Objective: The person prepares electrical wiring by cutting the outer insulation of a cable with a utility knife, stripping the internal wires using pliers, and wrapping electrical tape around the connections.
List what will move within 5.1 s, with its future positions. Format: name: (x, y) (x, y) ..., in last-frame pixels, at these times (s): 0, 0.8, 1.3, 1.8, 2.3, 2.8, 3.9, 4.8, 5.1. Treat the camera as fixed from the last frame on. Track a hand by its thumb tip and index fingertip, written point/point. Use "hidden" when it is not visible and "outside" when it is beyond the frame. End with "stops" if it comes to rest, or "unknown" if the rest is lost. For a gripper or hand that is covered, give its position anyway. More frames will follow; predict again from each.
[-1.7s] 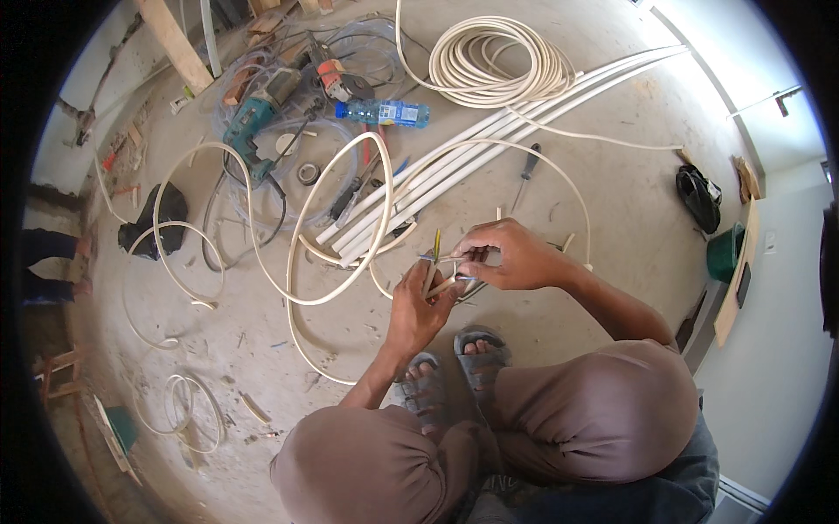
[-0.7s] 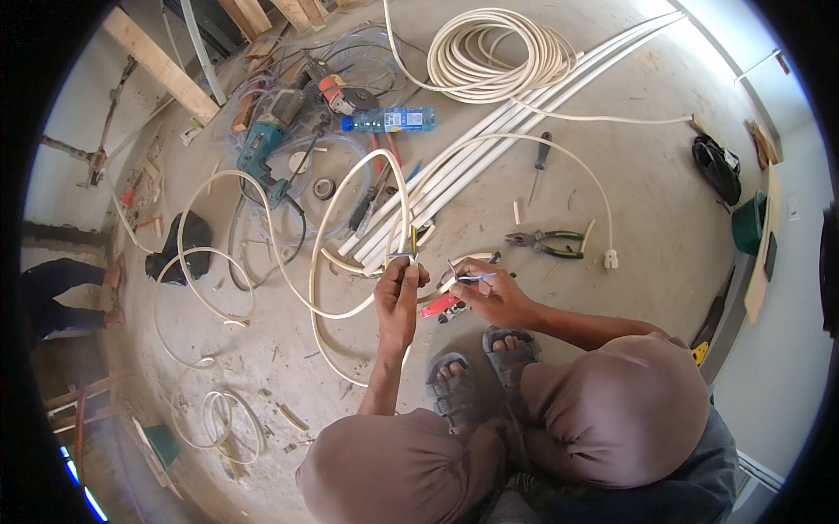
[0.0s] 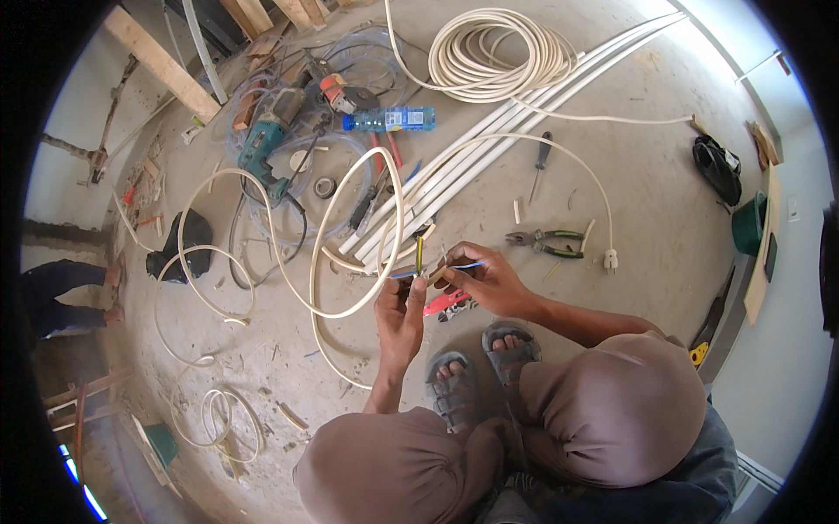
green and black pliers: (540, 240) (540, 240) (540, 240) (540, 240) (526, 256) (510, 271) (477, 260) (481, 261) (464, 260)
left hand: (419, 280)/(421, 273) (446, 277)/(445, 277) (448, 293)/(446, 294) (436, 286)/(433, 285) (470, 288)/(453, 287) (467, 285)/(464, 290) (463, 266)/(464, 272) (460, 259)/(460, 263) (463, 257)/(463, 261)
right hand: (446, 274)/(443, 270) (469, 272)/(467, 263) (461, 277)/(467, 267) (493, 296)/(497, 279) (549, 241)/(557, 233) (522, 289)/(541, 262) (499, 297)/(498, 302) (507, 284)/(504, 283) (489, 290)/(490, 281)

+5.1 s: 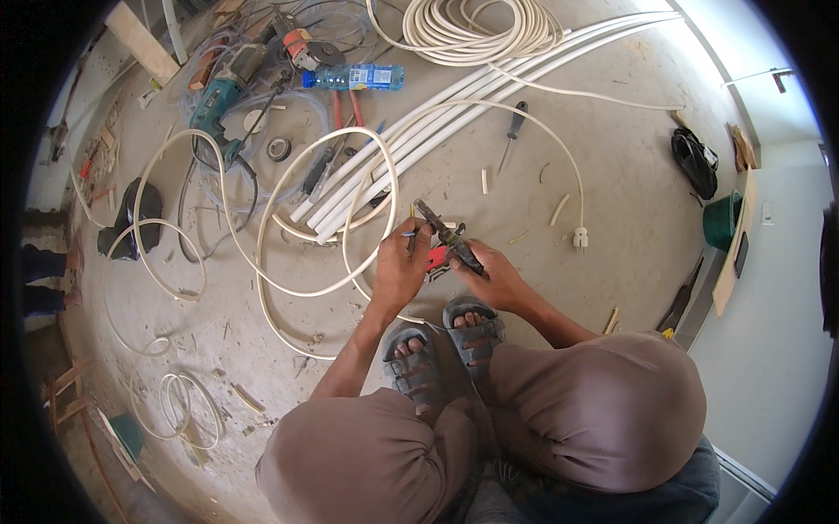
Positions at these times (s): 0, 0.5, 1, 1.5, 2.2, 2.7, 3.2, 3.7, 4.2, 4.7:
green and black pliers: (450, 238) (449, 230) (438, 213) (438, 207) (508, 227) (482, 264) (446, 281) (442, 287) (435, 275) (441, 234)
left hand: (427, 227)/(426, 231) (453, 245)/(426, 242) (443, 224)/(415, 231) (436, 218)/(406, 232) (417, 332)/(422, 308) (426, 308)/(422, 309) (427, 293)/(425, 290) (435, 300)/(427, 301) (435, 285)/(411, 298) (418, 273)/(400, 295)
right hand: (454, 263)/(455, 254) (462, 246)/(465, 236) (455, 226)/(461, 216) (439, 222)/(447, 223) (499, 238)/(494, 241) (486, 288)/(489, 287) (466, 300)/(465, 283) (464, 307)/(465, 290) (448, 288)/(450, 273) (439, 250)/(445, 251)

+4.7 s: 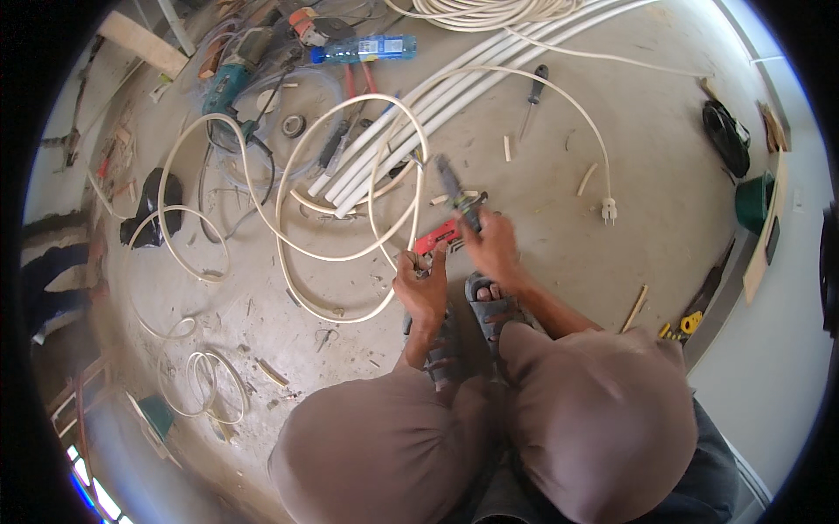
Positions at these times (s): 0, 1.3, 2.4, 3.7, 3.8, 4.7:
white cable with plug: (475, 68) (495, 68) (488, 67) (399, 80) stops
green and black pliers: (461, 202) (487, 263) (512, 201) (463, 170) (463, 171) (474, 171)
left hand: (442, 243)/(423, 266) (459, 263)/(462, 262) (477, 250)/(461, 253) (435, 176)/(443, 184) (436, 178)/(443, 184) (456, 182)/(439, 176)
right hand: (464, 219)/(471, 221) (495, 290)/(501, 279) (496, 217)/(497, 225) (504, 188)/(496, 171) (503, 189)/(493, 170) (511, 184)/(507, 167)

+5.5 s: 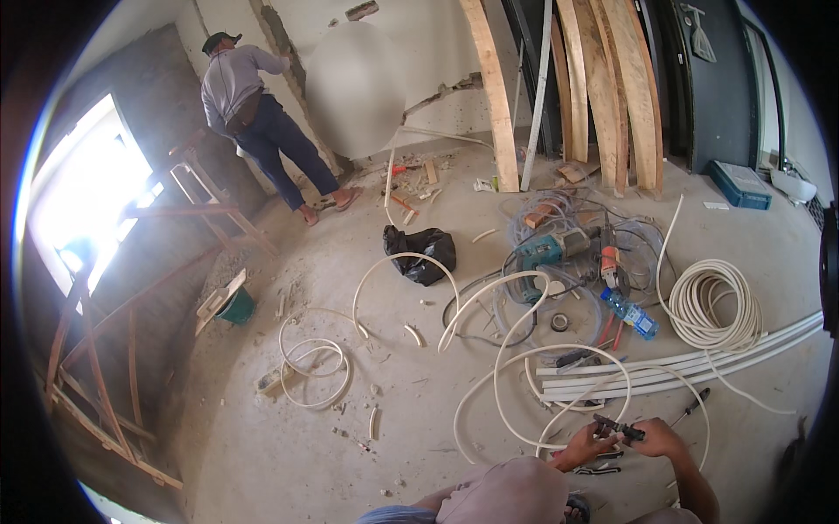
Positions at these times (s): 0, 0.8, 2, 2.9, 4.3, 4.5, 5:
long looped white cable: (498, 386) (491, 403) (497, 367) (506, 374) (503, 375) (500, 378) (497, 380)
white cable with plug: (642, 367) (642, 367) (642, 367) (677, 380) (654, 376) (651, 376) (645, 376)
green and black pliers: (620, 428) (607, 423) (661, 458) stops
left hand: (619, 436)/(606, 432) (613, 428)/(595, 422) (565, 447)/(571, 436) (566, 463)/(566, 452) (567, 477)/(566, 470) (565, 479)/(563, 474) (563, 478)/(561, 476)
right hand: (629, 443)/(635, 437) (612, 436)/(619, 437) (577, 495)/(583, 485) (586, 456)/(587, 450) (582, 469)/(585, 471) (580, 472)/(583, 469) (577, 473)/(581, 472)

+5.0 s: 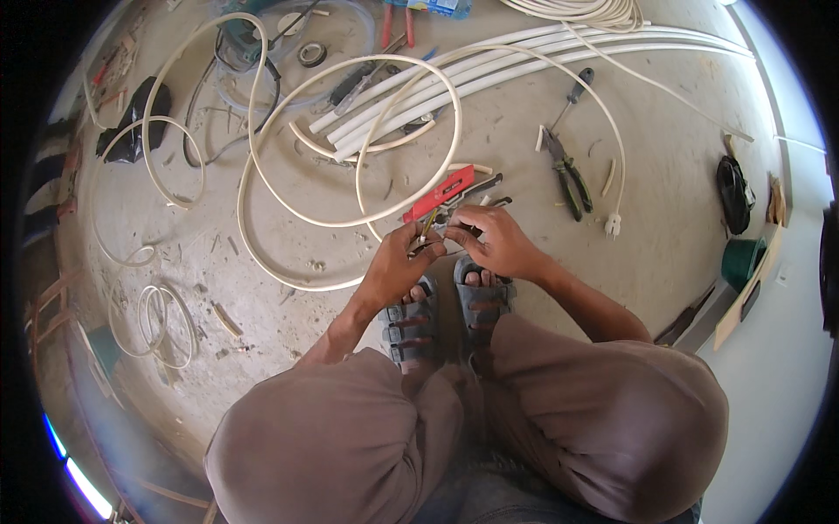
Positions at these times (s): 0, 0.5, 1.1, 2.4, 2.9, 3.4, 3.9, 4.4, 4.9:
long looped white cable: (262, 181) (261, 176) (265, 180) (269, 193) (256, 202) (265, 196) stops
white cable with plug: (472, 47) (475, 46) (474, 46) (452, 53) (451, 55) (459, 50) (465, 52) stops
green and black pliers: (565, 168) (565, 168) (565, 168) (502, 231) (504, 231) (508, 274) (504, 239) (505, 279) (514, 255)
left hand: (439, 248)/(435, 243) (436, 240)/(429, 235) (437, 241)/(430, 237) (441, 247)/(435, 240) (443, 246)/(435, 241) (442, 264)/(437, 258) (438, 259)/(433, 253) (432, 278)/(427, 276) (427, 269)/(421, 268)
right hand: (452, 236)/(457, 230) (453, 243)/(457, 236) (567, 183)/(581, 174) (549, 245)/(539, 228) (551, 246)/(540, 228) (536, 290)/(551, 305) (549, 258)/(524, 212) (541, 300)/(525, 300) (551, 283)/(535, 264)

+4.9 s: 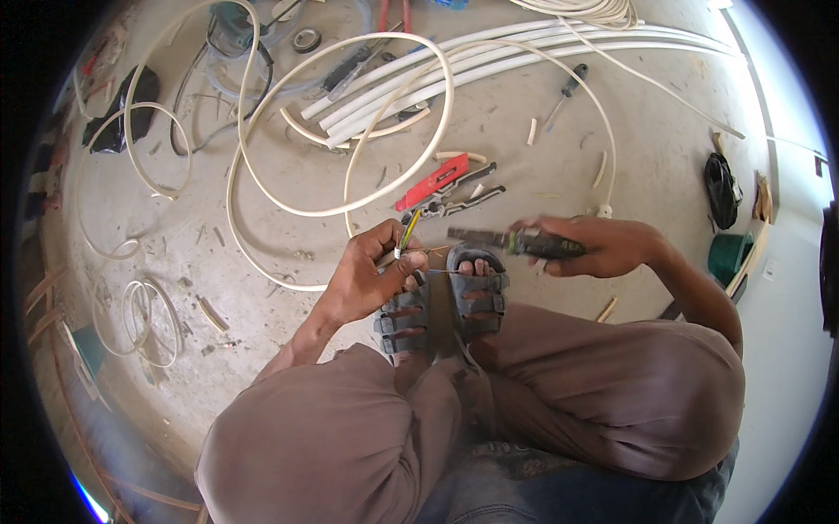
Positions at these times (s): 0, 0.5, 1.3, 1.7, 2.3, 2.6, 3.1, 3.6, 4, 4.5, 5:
long looped white cable: (254, 177) (251, 173) (252, 170) (255, 167) (257, 165) (255, 166) (256, 165) (250, 160) stops
white cable with plug: (467, 45) (473, 42) (474, 42) (476, 44) (497, 45) (496, 43) (503, 42) (524, 43) stops
green and black pliers: (511, 242) (501, 237) (495, 260) (497, 232) (499, 183) (501, 186) (501, 247) (506, 243) (488, 197) (481, 192) (486, 242)
left hand: (424, 256)/(416, 256) (413, 273)/(405, 268) (416, 289)/(409, 285) (409, 262)/(403, 261) (418, 200)/(413, 209) (417, 203)/(413, 212) (418, 227)/(410, 225) (425, 243)/(414, 232) (424, 232)/(407, 209) (419, 219)/(379, 176) (389, 206)/(378, 216)
right hand: (548, 270)/(531, 251) (548, 248)/(544, 232) (531, 274)/(527, 254) (534, 247)/(523, 230) (550, 182)/(535, 175) (543, 196)/(537, 186) (530, 285)/(521, 276) (551, 295)/(542, 259) (544, 219)/(526, 162) (526, 210)/(509, 163) (531, 274)/(506, 276)

